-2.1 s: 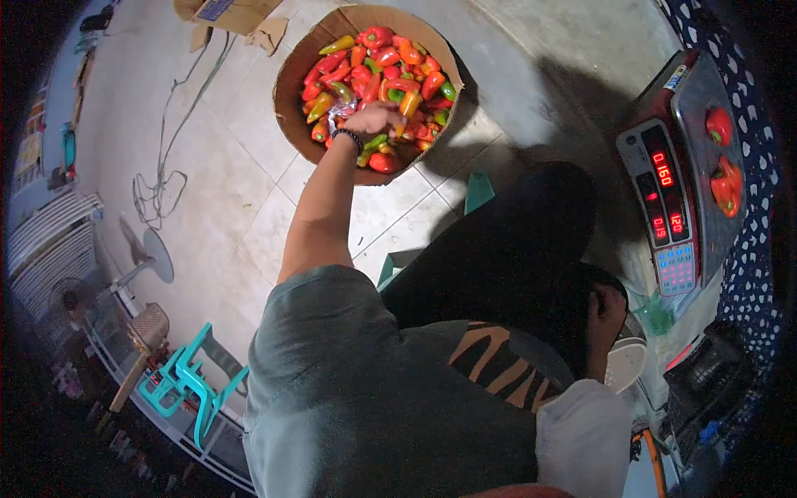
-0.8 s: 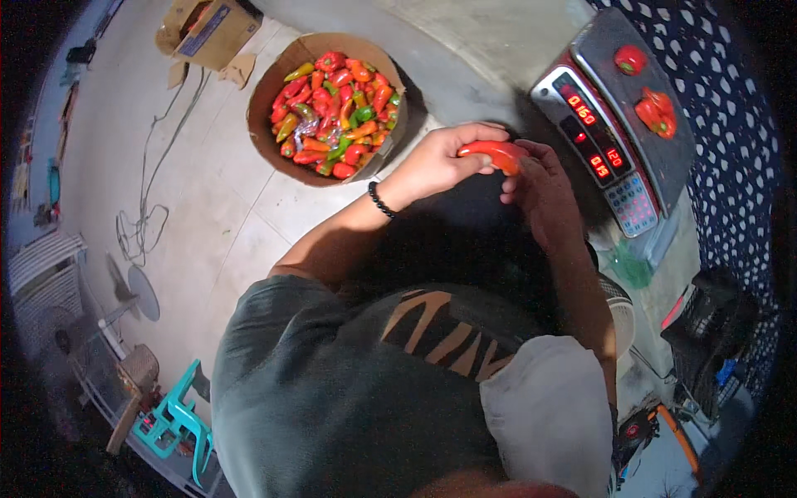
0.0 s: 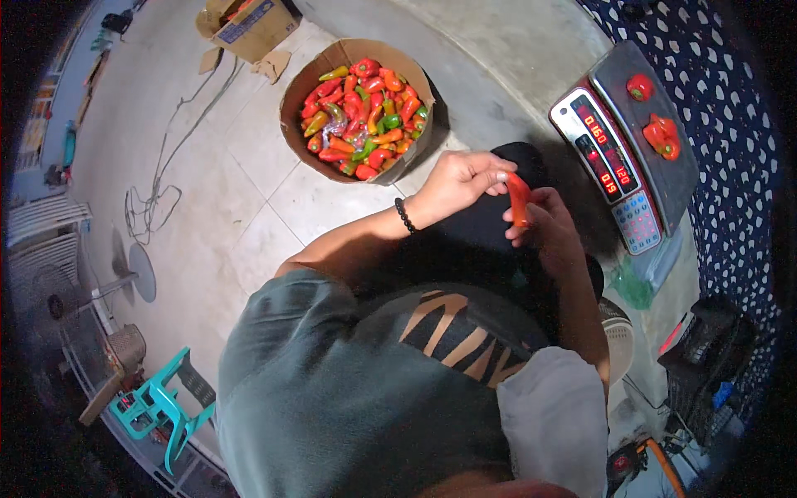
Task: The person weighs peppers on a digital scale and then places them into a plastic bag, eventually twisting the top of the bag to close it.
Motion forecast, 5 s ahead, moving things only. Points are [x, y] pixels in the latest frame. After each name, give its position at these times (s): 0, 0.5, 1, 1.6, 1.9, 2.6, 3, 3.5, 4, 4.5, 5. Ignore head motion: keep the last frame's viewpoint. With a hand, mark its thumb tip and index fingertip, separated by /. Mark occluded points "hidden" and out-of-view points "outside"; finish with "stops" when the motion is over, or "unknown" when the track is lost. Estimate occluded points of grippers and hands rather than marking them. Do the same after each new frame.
long orange-red pepper: [518, 199] [602, 139] [668, 122] [673, 134] [673, 134] [673, 134] [673, 134] [671, 131] hidden hidden hidden
round cardboard box of peppers: [356, 111] [356, 111] [356, 111] [356, 111] [356, 111] [356, 111] [356, 111] [356, 111] [365, 118] [368, 127] [373, 132]
left hand: [501, 174]/[511, 169] [501, 191]/[512, 162] [501, 191]/[512, 177] [500, 186]/[510, 176] [501, 185]/[510, 177] [504, 186]/[512, 178] [505, 188]/[513, 182] [482, 162]/[488, 155] [418, 178]/[410, 166] [427, 196]/[419, 197] [359, 136]/[357, 130]
right hand: [530, 201]/[524, 197] [606, 156]/[592, 135] [660, 135]/[674, 121] [648, 219]/[672, 212] [585, 268]/[597, 260] [583, 258]/[591, 253] [645, 207]/[663, 199] [668, 144]/[681, 135] [533, 118]/[537, 78] [546, 226]/[552, 205] [569, 271]/[576, 257]

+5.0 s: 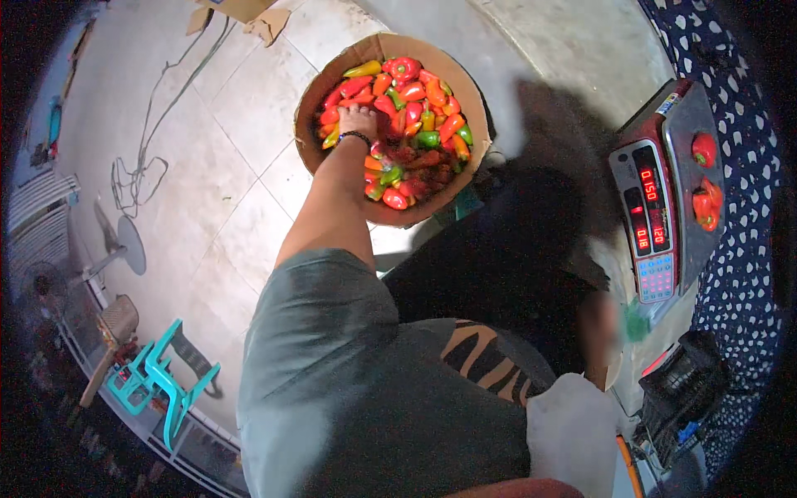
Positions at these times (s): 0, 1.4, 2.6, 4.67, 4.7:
green-yellow pepper: hidden [556, 205] [491, 236] [515, 187] [513, 188]
crumpled clear plastic scrap: hidden [506, 204] [466, 248] [426, 192] [426, 192]
left hand: [370, 123]/[367, 114] [533, 206]/[551, 159] [467, 199]/[480, 200] [370, 150]/[366, 140] [365, 147]/[363, 136]
right hand: [583, 308]/[592, 296] [527, 230]/[507, 219] [504, 231]/[511, 207] [533, 174]/[503, 154] [530, 172]/[501, 151]

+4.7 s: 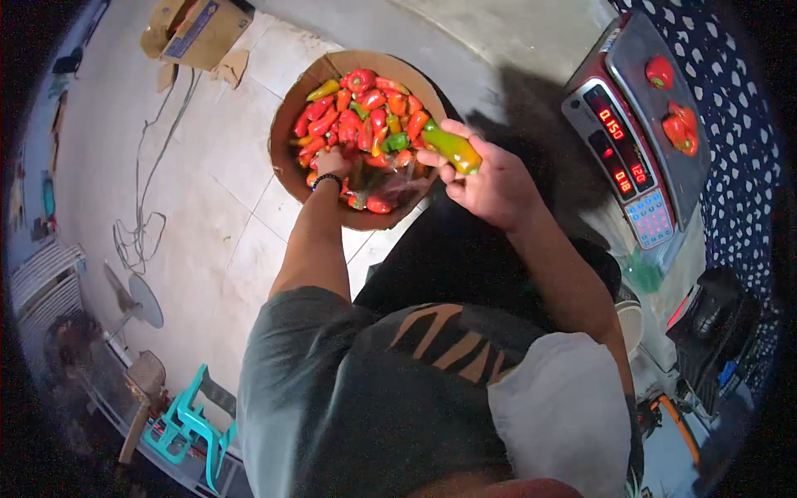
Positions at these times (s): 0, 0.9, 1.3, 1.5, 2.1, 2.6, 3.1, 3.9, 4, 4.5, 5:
green-yellow pepper: [453, 149] [560, 251] [571, 241] [587, 249] hidden hidden hidden hidden hidden hidden hidden
small red pepper: hidden [669, 92] [679, 106] stops
clear plastic bag: hidden hidden hidden hidden hidden [669, 243] [669, 230] [697, 245] [731, 251] [603, 319] [568, 262]
left hand: [339, 157]/[336, 148] [663, 108]/[660, 85] [676, 123]/[679, 102] [587, 259]/[622, 245] [353, 109]/[347, 111] [332, 128]/[331, 131] [336, 141]/[318, 143] [360, 165]/[347, 166] [366, 148]/[351, 142] [561, 293]/[589, 294] [529, 164]/[528, 176]
right hand: [471, 132]/[442, 122] [569, 255]/[561, 234] [578, 244]/[575, 224] [582, 241]/[578, 224] [658, 241]/[666, 239] [651, 243]/[655, 244] [662, 242]/[665, 245] [721, 252]/[724, 249] [742, 261]/[737, 249] [622, 324]/[639, 278] [637, 272]/[653, 243]

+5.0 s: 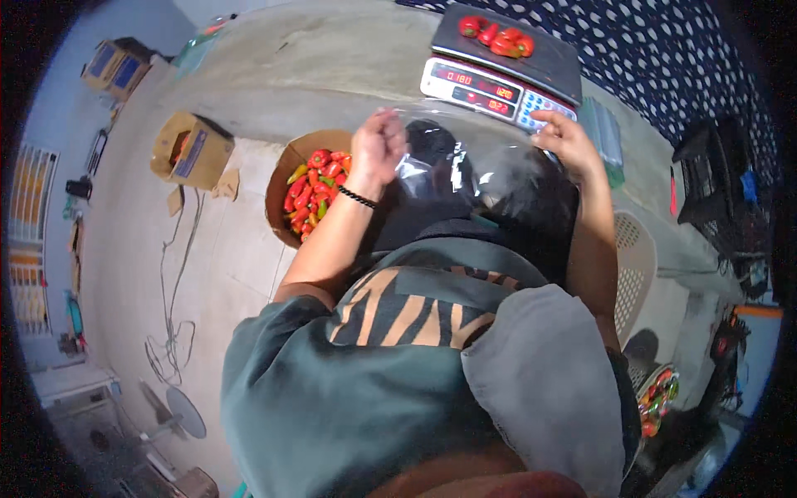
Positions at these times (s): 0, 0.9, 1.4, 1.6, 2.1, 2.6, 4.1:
clear plastic bag: [467, 162] [444, 170] [451, 163] [464, 155] [497, 161] [501, 163] [497, 157]
left hand: [386, 113]/[389, 119] [350, 128]/[373, 133] [372, 146]/[372, 148] [395, 128]/[377, 108] [480, 146]/[480, 153] [492, 165]/[485, 170] [496, 145]/[493, 142]
right hand: [537, 141]/[533, 115] [521, 153]/[512, 152] [522, 151]/[519, 158] [531, 137]/[523, 144] [530, 148]/[518, 157] [511, 155]/[506, 167] [511, 172]/[519, 151]

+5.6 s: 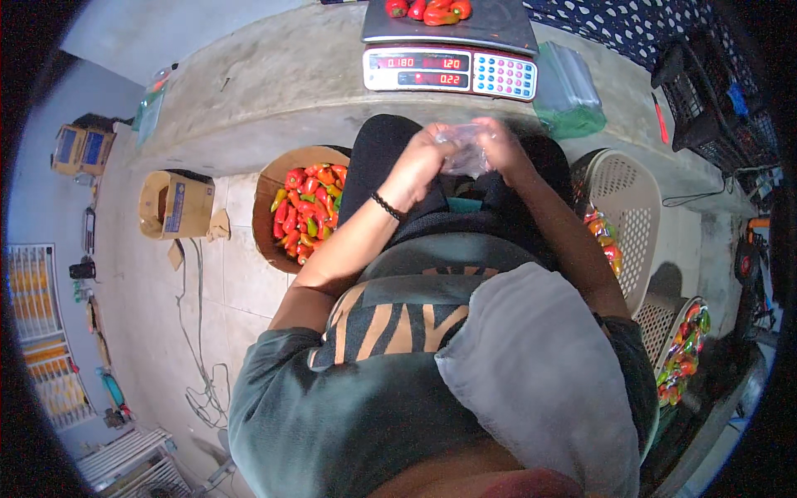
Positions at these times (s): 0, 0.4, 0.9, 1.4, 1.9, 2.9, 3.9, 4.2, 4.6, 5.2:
plump red pepper: [396, 7] [396, 7] [396, 7] [396, 7] [396, 7] [396, 7] [396, 7] [395, 11] outside outside
orange-red pepper with green patch: [440, 16] [440, 16] [440, 16] [440, 16] [452, 10] [458, 9] [304, 19] [321, 26] [418, 17] [429, 17]
short red pepper: [440, 3] [440, 3] [440, 3] [440, 3] hidden hidden [320, 10] [338, 19] [431, 11] [439, 13]
short orange pepper: [461, 9] [461, 9] [461, 9] [461, 9] hidden hidden hidden hidden outside outside
clear plastic bag: [462, 147] [464, 145] [457, 118] [433, 70] [429, 41] [459, 21] outside [330, 8] [421, 1] [427, 10]
left hand: [457, 145]/[459, 134] [433, 130]/[440, 127] [426, 123]/[433, 96] [410, 72]/[412, 60] [408, 44]/[403, 24] [443, 2]/outside outside outside outside outside
right hand: [476, 140]/[473, 124] [489, 148]/[480, 121] [487, 127]/[473, 101] [444, 34]/outside [449, 26]/[451, 2] [442, 2]/outside [400, 2]/outside [383, 10]/[409, 6] outside outside

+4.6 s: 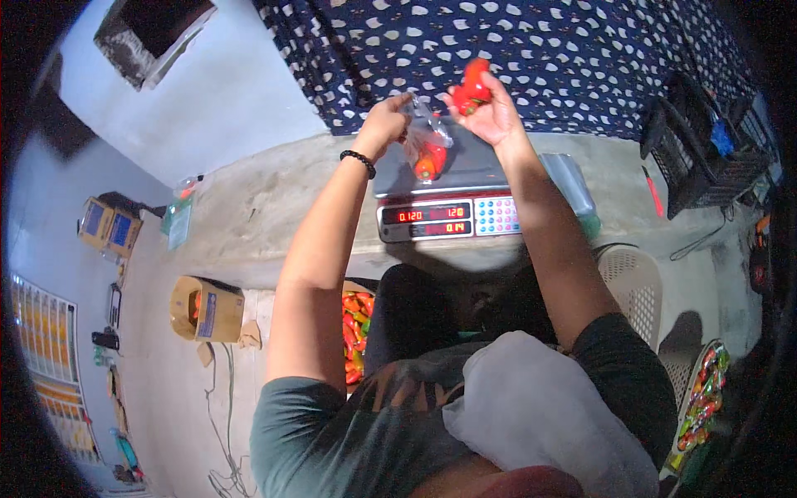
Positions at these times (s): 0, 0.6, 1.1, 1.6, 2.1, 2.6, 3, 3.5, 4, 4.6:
plump red pepper: [467, 97] [426, 125] [427, 118] [439, 96] [469, 114] [360, 300] hidden hidden hidden hidden
orange-red pepper with green patch: [425, 167] [434, 165] [428, 168] [450, 150] [438, 149] [448, 148] stops
short red pepper: [436, 156] [442, 156] [444, 158] [461, 137] [454, 149] [449, 130] stops
short orange pepper: [476, 73] [421, 106] [424, 106] [444, 71] [473, 91] [341, 292] hidden hidden hidden hidden
clear plastic bag: [426, 143] [432, 153] [433, 154] [452, 135] [440, 133] [454, 129] stops
left hand: [408, 120]/[411, 99] [417, 122]/[420, 112] [416, 122]/[427, 116] [422, 110]/[429, 87] [424, 121]/[415, 105] [354, 288]/[354, 289] [341, 329]/[333, 332] [359, 299]/[348, 291] [365, 313]/[356, 307] [435, 161]/[423, 147]
right hand: [482, 79]/[463, 82] [416, 123]/[413, 123] [424, 104]/[420, 108] [431, 79]/[429, 82] [463, 100]/[463, 94] [462, 269]/[448, 234] [550, 273]/[553, 250] [554, 261]/[561, 243] [540, 256]/[541, 241] [474, 145]/[472, 138]

